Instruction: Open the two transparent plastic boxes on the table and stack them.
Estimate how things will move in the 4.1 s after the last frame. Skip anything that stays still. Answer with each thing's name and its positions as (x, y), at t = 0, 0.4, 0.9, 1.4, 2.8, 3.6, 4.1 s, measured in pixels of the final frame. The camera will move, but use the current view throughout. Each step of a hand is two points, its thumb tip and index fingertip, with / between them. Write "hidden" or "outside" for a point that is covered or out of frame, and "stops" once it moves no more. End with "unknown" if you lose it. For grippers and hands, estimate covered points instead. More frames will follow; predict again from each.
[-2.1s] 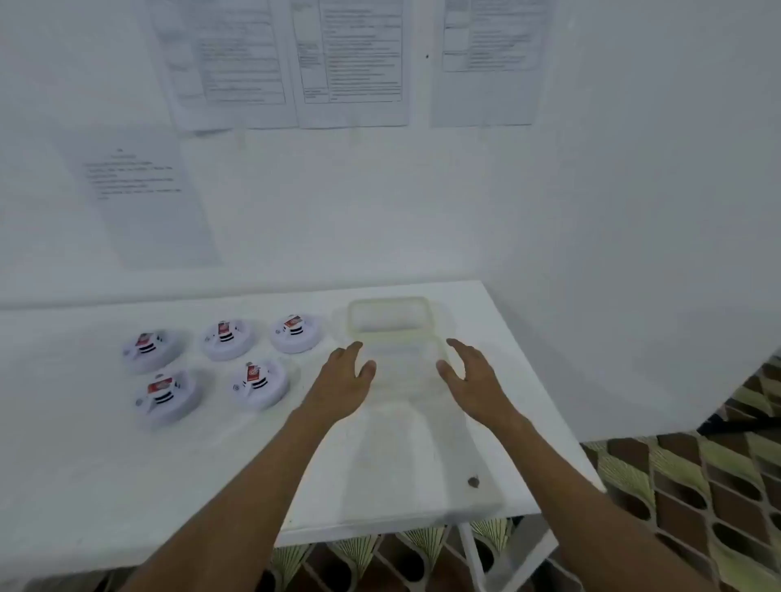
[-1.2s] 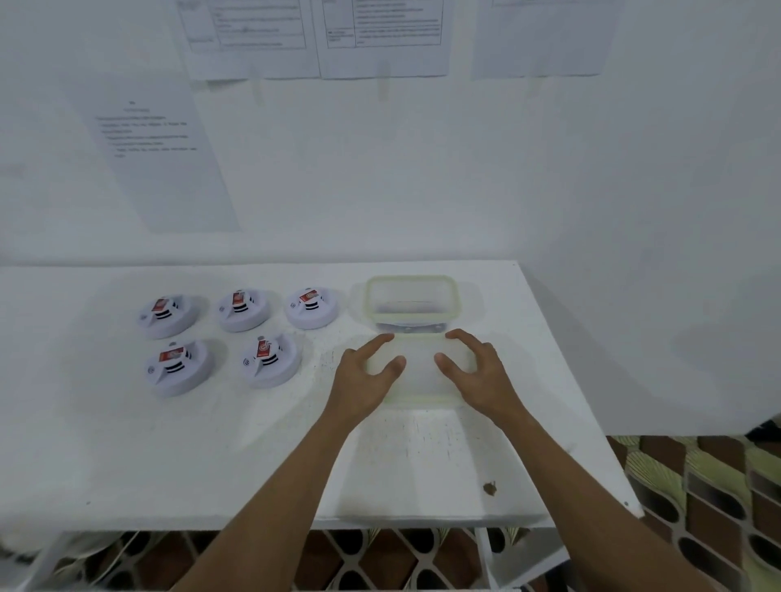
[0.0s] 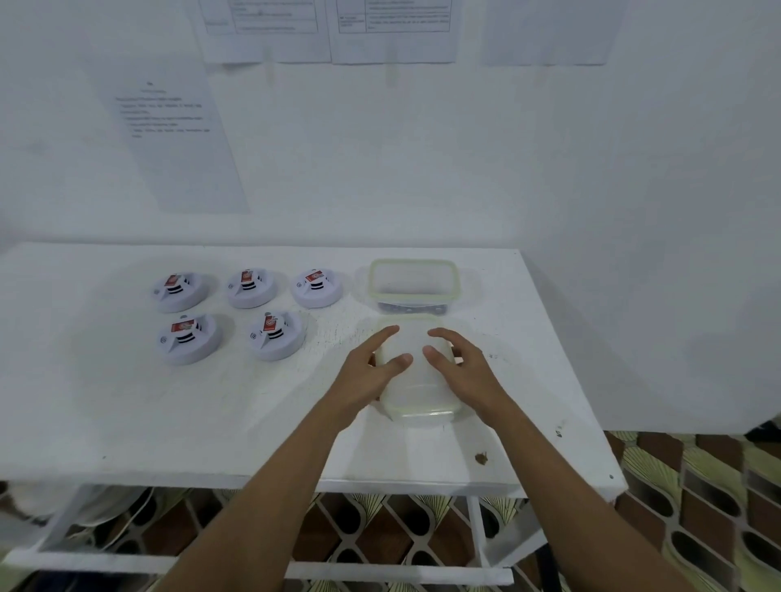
clear lid with green rim: (417, 366) (414, 369) (415, 367) (419, 343) (412, 405) (419, 428) (419, 428)
clear plastic box: (417, 383) (414, 386) (415, 383) (416, 343) stops
left hand: (410, 348)/(399, 323) (403, 344)/(396, 327) (401, 331)/(396, 302) (390, 329)/(359, 308) (392, 404)/(372, 380) (387, 269)/(378, 260) (402, 255)/(389, 244)
right hand: (426, 344)/(424, 331) (423, 349)/(426, 339) (415, 346)/(412, 330) (447, 340)/(474, 317) (441, 404)/(448, 383) (436, 270)/(440, 258) (429, 257)/(443, 247)

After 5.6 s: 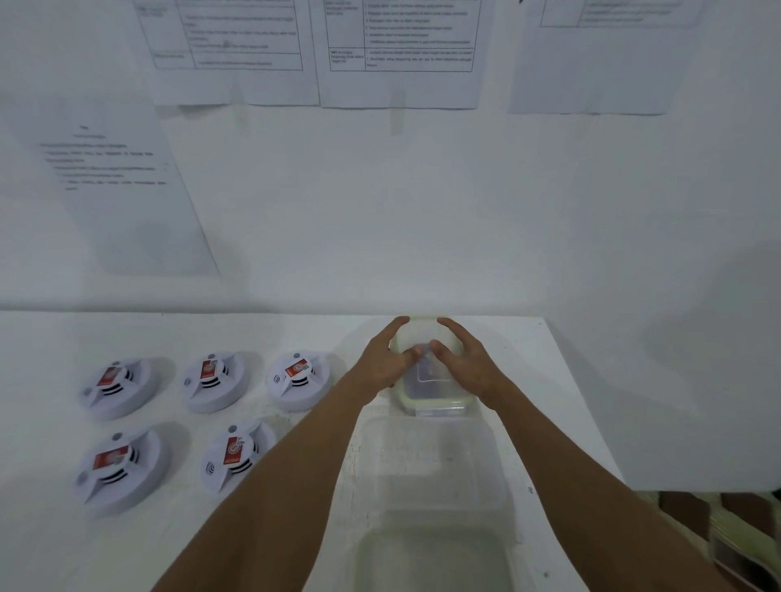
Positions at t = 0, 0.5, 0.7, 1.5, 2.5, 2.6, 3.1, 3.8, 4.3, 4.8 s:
clear lid with green rim: (430, 363) (429, 365) (424, 364) (429, 368) outside outside outside stops
clear plastic box of batteries: (431, 380) (430, 380) (427, 380) (428, 394) (428, 394) (428, 394) (428, 394) (428, 394) (428, 394) (425, 402)
left hand: (426, 343)/(409, 317) (420, 327)/(400, 298) (410, 327)/(388, 303) (405, 351)/(359, 326) outside/(359, 575) outside/(358, 562) (400, 522)/(371, 462) (432, 497)/(369, 416) (382, 400)/(390, 400) (384, 439)/(372, 397)
right hand: (432, 339)/(436, 319) (421, 344)/(438, 311) (429, 336)/(457, 305) (449, 360)/(486, 331) outside/(494, 575) outside/(490, 559) (483, 544)/(503, 481) (453, 485)/(487, 427) (454, 425)/(476, 388) (465, 440)/(473, 407)

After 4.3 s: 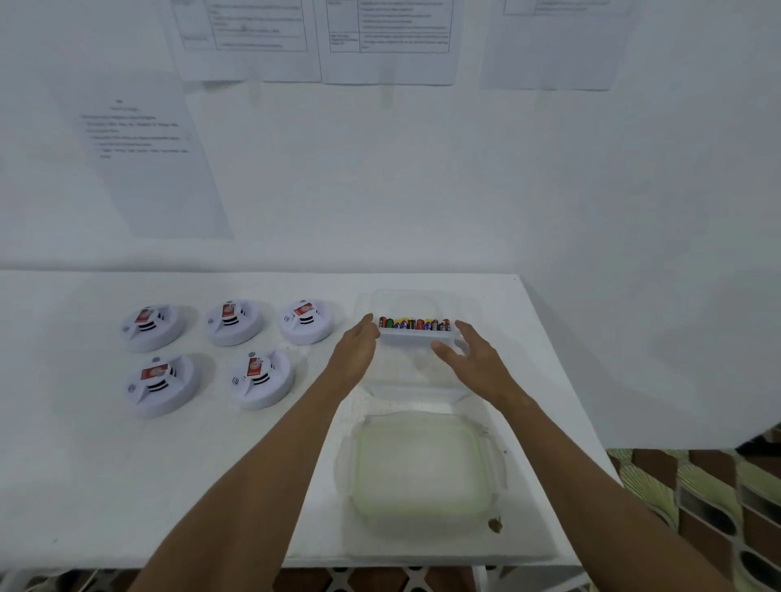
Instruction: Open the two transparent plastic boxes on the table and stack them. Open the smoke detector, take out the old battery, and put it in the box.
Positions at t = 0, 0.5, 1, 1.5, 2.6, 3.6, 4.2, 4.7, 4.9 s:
white round smoke detector: (261, 377) (261, 377) (261, 377) (261, 377) (270, 361) (255, 366) (265, 373) (275, 377) (275, 378)
white smoke detector cover plate: hidden hidden hidden hidden (274, 359) (266, 361) (275, 367) (284, 372) (284, 374)
left hand: (376, 324)/(383, 329) (377, 356)/(368, 327) (379, 344)/(368, 323) (247, 352)/(241, 330) (224, 368)/(236, 335) (217, 393)/(229, 337) (242, 397)/(236, 357) (251, 407)/(251, 358) (248, 411)/(252, 364)
right hand: (434, 342)/(453, 319) (443, 356)/(451, 334) (452, 347)/(453, 328) (279, 361)/(289, 327) (235, 400)/(262, 331) (236, 420)/(243, 337) (250, 423)/(256, 343) (264, 425)/(260, 344) (269, 425)/(263, 345)

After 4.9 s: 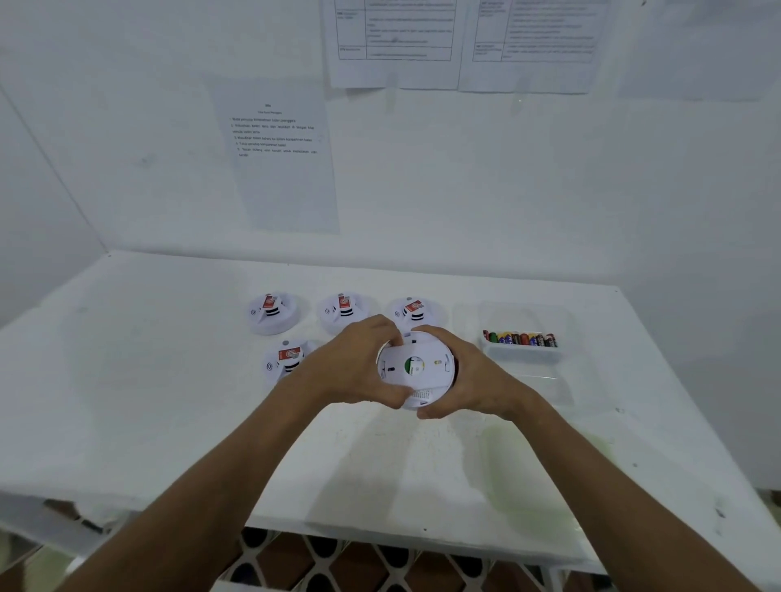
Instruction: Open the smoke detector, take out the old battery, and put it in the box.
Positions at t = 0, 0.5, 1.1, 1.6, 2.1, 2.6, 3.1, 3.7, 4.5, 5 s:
white round smoke detector: (415, 369) (425, 365) (427, 365) (417, 367) (444, 353) (451, 345) (528, 349) (561, 351) (583, 347) (583, 357)
white smoke detector cover plate: (414, 366) (423, 361) (424, 359) (406, 352) (368, 381) (402, 390) stops
blue and yellow battery: hidden hidden hidden hidden (427, 344) (427, 344) (499, 344) (533, 350) (504, 337) (491, 383)
left hand: (416, 397)/(401, 353) (416, 393)/(408, 355) (426, 387)/(406, 349) (404, 383)/(389, 347) (368, 407)/(347, 388) (404, 365)/(399, 338) (501, 359)/(506, 330) (532, 351)/(537, 332) (502, 326)/(500, 320) (495, 364)/(499, 363)
right hand: (420, 412)/(409, 337) (428, 409)/(419, 335) (432, 403)/(416, 335) (422, 404)/(407, 339) (444, 399)/(440, 328) (456, 392)/(448, 315) (530, 398)/(514, 319) (567, 395)/(545, 325) (584, 390)/(576, 319) (588, 401)/(574, 329)

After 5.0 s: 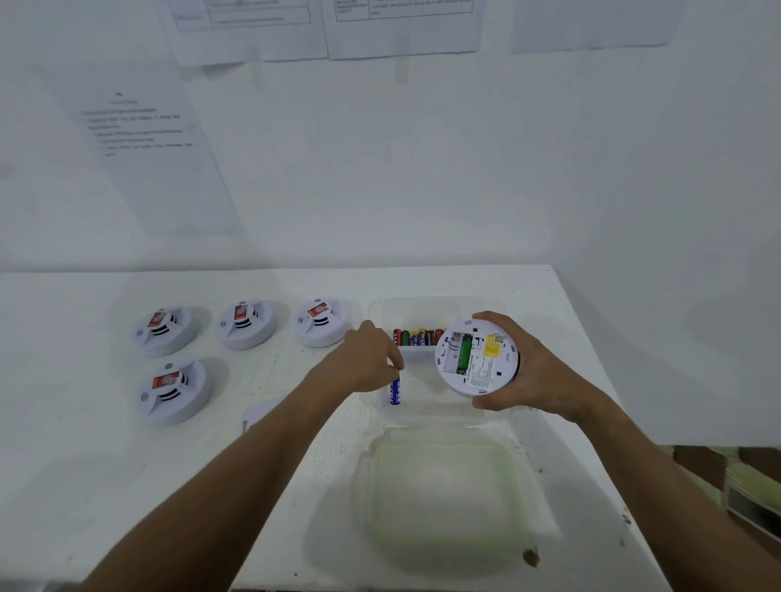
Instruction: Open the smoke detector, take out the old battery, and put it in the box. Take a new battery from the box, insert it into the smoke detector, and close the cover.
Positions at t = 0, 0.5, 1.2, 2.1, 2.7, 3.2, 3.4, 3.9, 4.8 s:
white round smoke detector: (476, 358) (473, 359) (456, 352) (454, 348) (470, 358) (472, 356) (473, 349) (487, 342) (469, 329)
green battery: (465, 354) (465, 354) (440, 347) (432, 344) (400, 396) stops
red and black battery: (397, 337) (397, 337) (397, 337) (397, 337) (397, 337) (397, 337) (397, 337) (396, 341) (452, 312)
left hand: (395, 369)/(402, 368) (391, 368)/(398, 365) (431, 357)/(440, 328) (432, 326)/(422, 312) (410, 379)/(404, 371) (401, 341)/(401, 344) (401, 315)/(398, 307) (398, 338)/(390, 335) (449, 299)/(449, 289)
right hand: (478, 409)/(468, 326) (474, 412)/(464, 327) (456, 402)/(443, 316) (452, 397)/(444, 314) (469, 407)/(462, 324) (472, 405)/(464, 321) (471, 397)/(465, 315) (484, 389)/(479, 311) (464, 377)/(458, 296)

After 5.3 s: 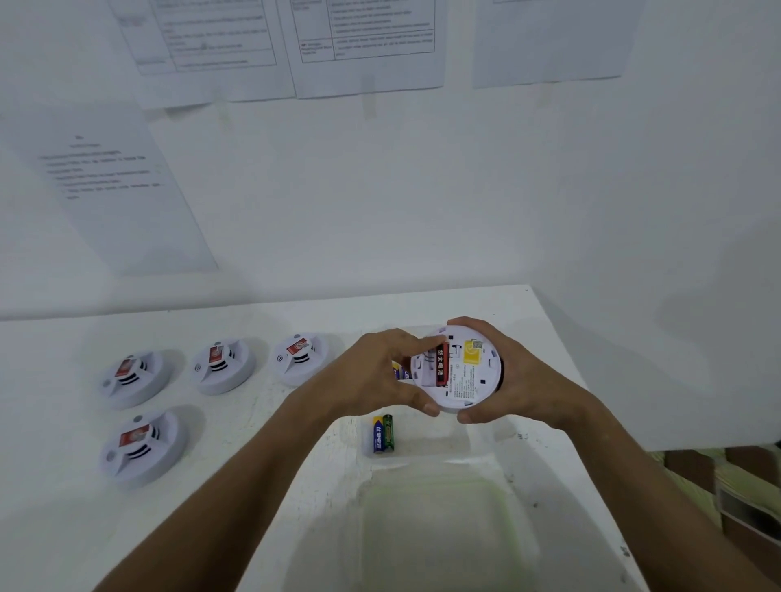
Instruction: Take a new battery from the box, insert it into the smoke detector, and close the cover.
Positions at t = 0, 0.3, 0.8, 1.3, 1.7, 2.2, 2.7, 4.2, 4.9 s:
white round smoke detector: (459, 367) (458, 375) (471, 367) (471, 370) (461, 361) (415, 370) (332, 393) (289, 422) (281, 418)
white smoke detector cover plate: (241, 473) (241, 473) (241, 473) (241, 473) (241, 473) (241, 473) (241, 473) (267, 418) (278, 413)
green battery: (388, 371) (388, 371) (388, 371) (383, 372) (409, 322) (383, 365) (297, 388) hidden hidden
left hand: (438, 406)/(445, 334) (439, 408)/(444, 347) (383, 344)/(382, 331) (388, 374)/(379, 364) (407, 312)/(403, 307) (384, 385)/(380, 375) (305, 404)/(287, 348) (266, 459)/(266, 394) (266, 448)/(270, 376)
right hand: (461, 420)/(442, 334) (462, 427)/(443, 344) (475, 420)/(460, 338) (476, 419)/(461, 342) (463, 411)/(451, 332) (415, 423)/(401, 341) (339, 451)/(324, 359) (288, 482)/(276, 374) (286, 473)/(272, 376)

